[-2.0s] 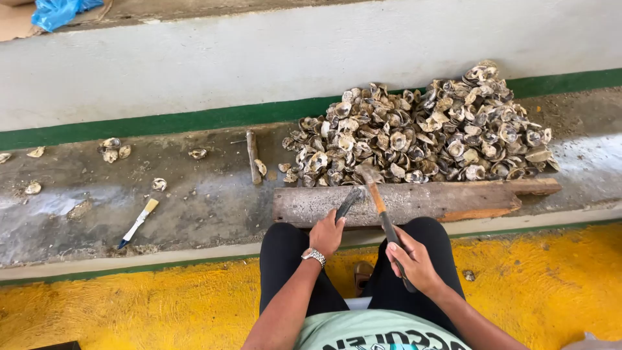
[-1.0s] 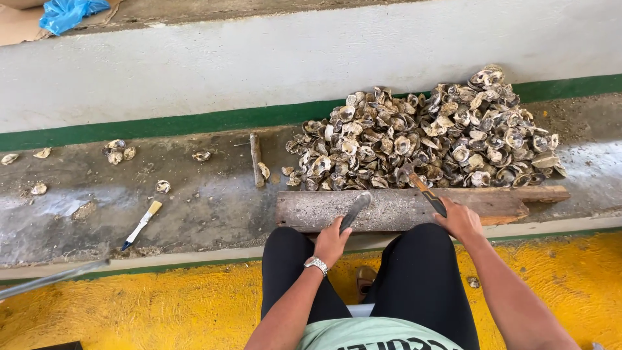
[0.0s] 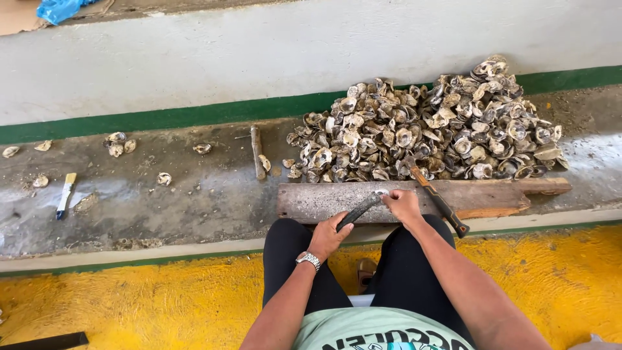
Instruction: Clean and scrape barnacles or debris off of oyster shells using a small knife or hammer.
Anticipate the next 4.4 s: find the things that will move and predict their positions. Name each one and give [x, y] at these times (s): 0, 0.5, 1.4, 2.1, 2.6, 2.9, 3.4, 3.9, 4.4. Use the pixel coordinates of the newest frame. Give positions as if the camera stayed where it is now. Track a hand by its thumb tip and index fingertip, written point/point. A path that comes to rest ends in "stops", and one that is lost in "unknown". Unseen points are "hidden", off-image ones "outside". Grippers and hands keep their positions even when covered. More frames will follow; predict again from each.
dark metal scraping knife: [358, 211] [346, 202] stops
grey oyster shell: [381, 194] [376, 191] [382, 181] [370, 172] [334, 171] [184, 165] [49, 159] stops
left hand: [352, 225]/[347, 212] [345, 217]/[340, 204] [341, 216]/[334, 205] [342, 220]/[335, 212] stops
right hand: [381, 197]/[387, 206] [382, 193]/[385, 200] [387, 187]/[384, 189] [376, 178]/[380, 178] [340, 172]/[336, 173] [405, 180]/[401, 180] [386, 177]/[383, 179] [397, 154]/[402, 139] [398, 143]/[398, 138]

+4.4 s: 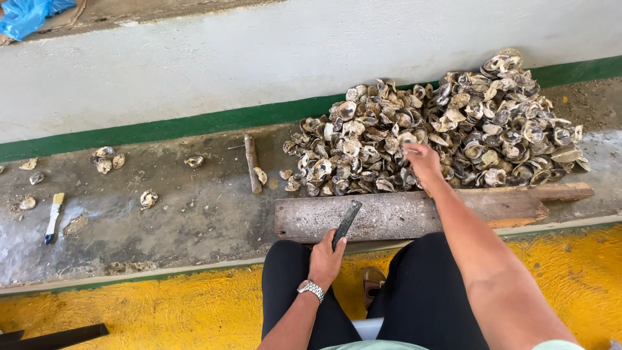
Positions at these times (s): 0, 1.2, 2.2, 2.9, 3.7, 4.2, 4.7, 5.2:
hammer with orange and black handle: hidden [450, 208] [402, 263] [405, 274] [405, 281] [395, 302] [398, 316] [398, 329]
beige oyster shell: [407, 147] [364, 256] stops
right hand: [404, 152]/[404, 146] [451, 220]/[464, 214] [398, 255]/[392, 253] [395, 262]/[395, 263] [397, 266]/[399, 256] [398, 275]/[403, 250] [401, 279]/[406, 253] [401, 280]/[407, 254]

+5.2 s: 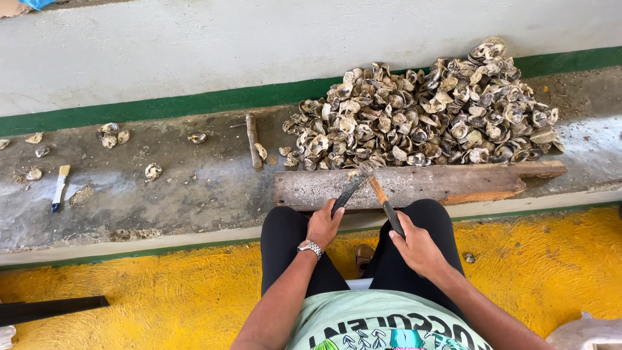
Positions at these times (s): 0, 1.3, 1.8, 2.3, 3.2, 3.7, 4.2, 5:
hammer with orange and black handle: [390, 210] [380, 208] [443, 170] stops
dark metal scraping knife: [346, 194] [345, 194] [342, 191] [355, 197] [341, 191] [341, 191] [336, 188] [329, 179]
beige oyster shell: [355, 179] [355, 179] [355, 179] [355, 179] [391, 183] [227, 125] [52, 132] [52, 132]
left hand: [342, 209]/[336, 201] [343, 208]/[336, 199] [340, 205]/[340, 207] [352, 212]/[346, 202] [342, 204]/[334, 197] [341, 206]/[333, 201] [338, 202]/[330, 198] [327, 193]/[317, 188]
right hand: [392, 232]/[398, 212] [386, 233]/[389, 213] [440, 194]/[447, 174] [413, 172]/[414, 174] [398, 174]/[397, 173] [297, 134]/[297, 116] [458, 177]/[457, 173] [468, 189]/[478, 199]

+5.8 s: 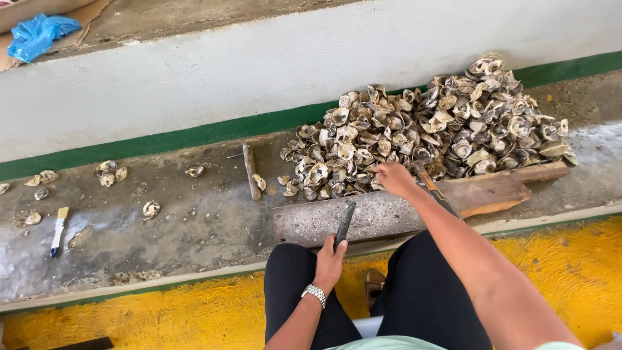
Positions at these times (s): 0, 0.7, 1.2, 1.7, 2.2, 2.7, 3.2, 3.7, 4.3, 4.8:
hammer with orange and black handle: [437, 195] [437, 195] [437, 195] [440, 207] [437, 251] [414, 263] [407, 253] [403, 244] [390, 244] [398, 227]
dark metal scraping knife: [344, 224] [332, 216] [333, 217] [334, 220] [347, 218] [351, 212] [353, 209] [353, 209] [351, 210] [349, 212]
white oyster shell: hidden [355, 160] [365, 214] stops
left hand: [344, 242]/[340, 239] [336, 235]/[334, 231] [335, 234]/[333, 231] [336, 236]/[332, 233] [345, 232]/[338, 225] [347, 227]/[340, 220] [348, 225]/[340, 218] [348, 224]/[340, 215] [348, 226]/[339, 219] [347, 225]/[341, 224]
right hand: [379, 174]/[376, 171] [362, 162]/[358, 155] [381, 220]/[378, 209] [439, 213]/[452, 208] [435, 249]/[432, 243] [421, 263]/[421, 227] [416, 260]/[414, 226] [411, 254]/[411, 222] [402, 256]/[400, 225] [404, 244]/[402, 214]

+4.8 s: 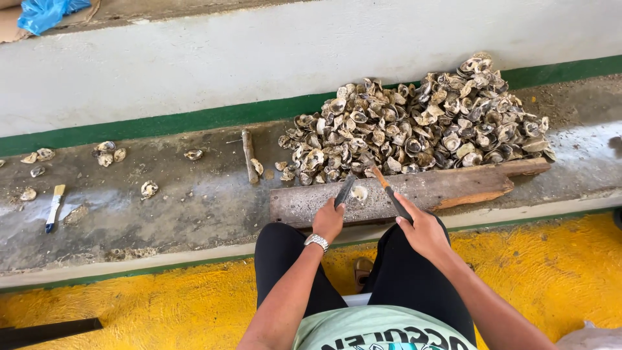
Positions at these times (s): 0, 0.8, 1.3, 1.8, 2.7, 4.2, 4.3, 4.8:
hammer with orange and black handle: [391, 193] [399, 182] stops
dark metal scraping knife: [344, 192] [334, 204] [331, 198] [343, 206] [326, 204] [330, 198] [328, 198] [325, 192]
white oyster shell: [359, 193] [359, 193] [365, 198] [365, 197] [292, 154] [63, 176] stops
left hand: [342, 204]/[336, 204] [336, 218]/[329, 215] [336, 216]/[328, 210] [340, 220]/[333, 211] [326, 217]/[320, 216] [329, 211]/[323, 205] [328, 210]/[322, 205] [325, 207]/[320, 205]
right hand: [396, 218]/[395, 190] [400, 196]/[403, 184] [367, 197]/[372, 202] [370, 197]/[372, 192] [308, 159]/[303, 143] [360, 166]/[359, 164] [359, 159]/[359, 154] [368, 152]/[369, 147]

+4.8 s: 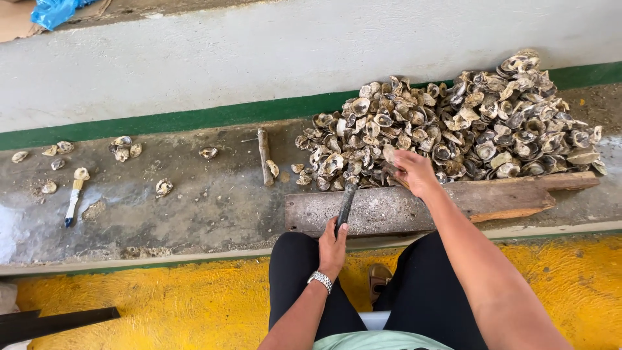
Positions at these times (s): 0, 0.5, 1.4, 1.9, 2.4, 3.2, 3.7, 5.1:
hammer with orange and black handle: [393, 171] [393, 171] [429, 181] [442, 192] [437, 191] [422, 239] [416, 231] [411, 227]
dark metal scraping knife: [346, 206] [342, 207] [361, 218] [363, 218] [364, 214] [367, 211] stops
mottled oyster shell: [391, 154] [378, 206] [379, 217] stops
left hand: [346, 223]/[340, 218] [344, 222]/[339, 217] [355, 231]/[348, 226] [357, 232]/[351, 227] [357, 229]/[351, 224] [362, 224]/[355, 224] [362, 222]/[354, 219] [361, 222]/[353, 219]
right hand: [394, 161]/[395, 155] [379, 205]/[373, 202] [438, 205]/[449, 201] [434, 215]/[431, 213] [433, 216]/[427, 214] [437, 278]/[444, 253] [430, 269]/[437, 244] [425, 267]/[430, 244]

